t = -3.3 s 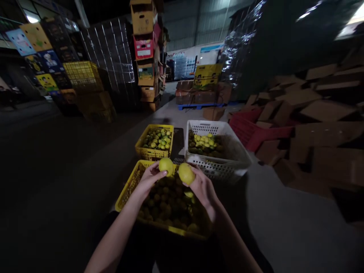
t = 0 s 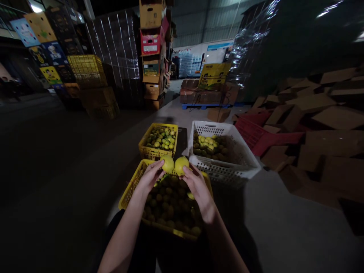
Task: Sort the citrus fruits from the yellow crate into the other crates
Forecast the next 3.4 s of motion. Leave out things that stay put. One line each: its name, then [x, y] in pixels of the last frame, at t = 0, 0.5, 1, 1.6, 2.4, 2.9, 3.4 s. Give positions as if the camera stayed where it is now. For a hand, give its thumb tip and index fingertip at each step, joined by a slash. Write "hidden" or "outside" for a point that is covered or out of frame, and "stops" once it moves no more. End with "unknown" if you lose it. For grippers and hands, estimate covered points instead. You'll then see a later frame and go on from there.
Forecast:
yellow lemon: [182, 166] [181, 165] [175, 164] [182, 174] [184, 174] [176, 180] hidden
round yellow lemon: [168, 165] [166, 162] [162, 161] [159, 169] [162, 169] [148, 168] [131, 168]
left hand: [165, 160]/[166, 162] [162, 163]/[160, 159] [158, 159]/[158, 160] [157, 159]/[164, 162] [156, 163]/[160, 156] [145, 164]/[145, 154] [128, 165]/[127, 157]
right hand: [183, 167]/[182, 162] [182, 168]/[183, 161] [182, 168]/[182, 162] [182, 167]/[178, 165] [188, 166]/[186, 161] [176, 172]/[173, 171] unknown

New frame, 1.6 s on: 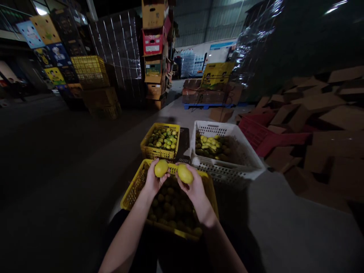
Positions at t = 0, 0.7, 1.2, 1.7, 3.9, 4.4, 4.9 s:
yellow lemon: [185, 174] [187, 174] [178, 180] hidden hidden hidden hidden
round yellow lemon: [161, 168] [164, 169] [150, 167] [133, 167] hidden hidden hidden
left hand: [159, 159]/[166, 162] [158, 163]/[162, 156] [147, 164]/[147, 154] [130, 164]/[129, 157] unknown
right hand: [185, 167]/[180, 165] [190, 166]/[188, 161] [179, 172]/[175, 171] unknown

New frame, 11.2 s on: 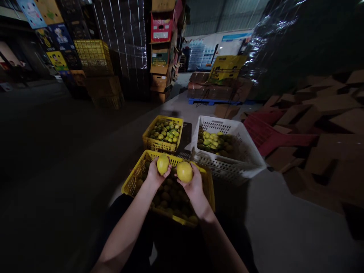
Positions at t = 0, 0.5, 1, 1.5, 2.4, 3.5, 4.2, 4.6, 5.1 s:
small yellow lemon: [163, 165] [168, 168] [166, 162] [167, 160] [166, 156] [163, 149] [169, 152] [163, 150] [172, 153]
large yellow lemon: [184, 172] [186, 173] [184, 169] [179, 171] [184, 163] hidden [188, 159] stops
left hand: [161, 157]/[167, 156] [170, 156]/[175, 163] [163, 155]/[168, 157] [162, 156]/[171, 160] [171, 163]/[164, 151] [162, 145]/[165, 143] [165, 147]/[171, 149] [170, 151]/[168, 150] [177, 160]/[169, 149]
right hand: [190, 162]/[186, 164] [192, 162]/[184, 164] [190, 161]/[183, 161] [181, 162]/[178, 166] [180, 169]/[189, 157] unknown

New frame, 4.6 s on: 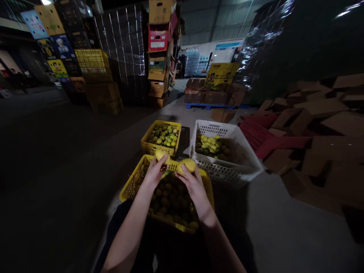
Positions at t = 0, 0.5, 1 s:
small yellow lemon: [161, 155] [169, 158] [168, 155]
large yellow lemon: [187, 167] [186, 165] [193, 162]
left hand: [168, 155]/[165, 155] [175, 164]/[167, 153] [165, 158]/[165, 152]
right hand: [183, 166]/[186, 161] [182, 169]/[188, 160] [201, 164]/[195, 161]

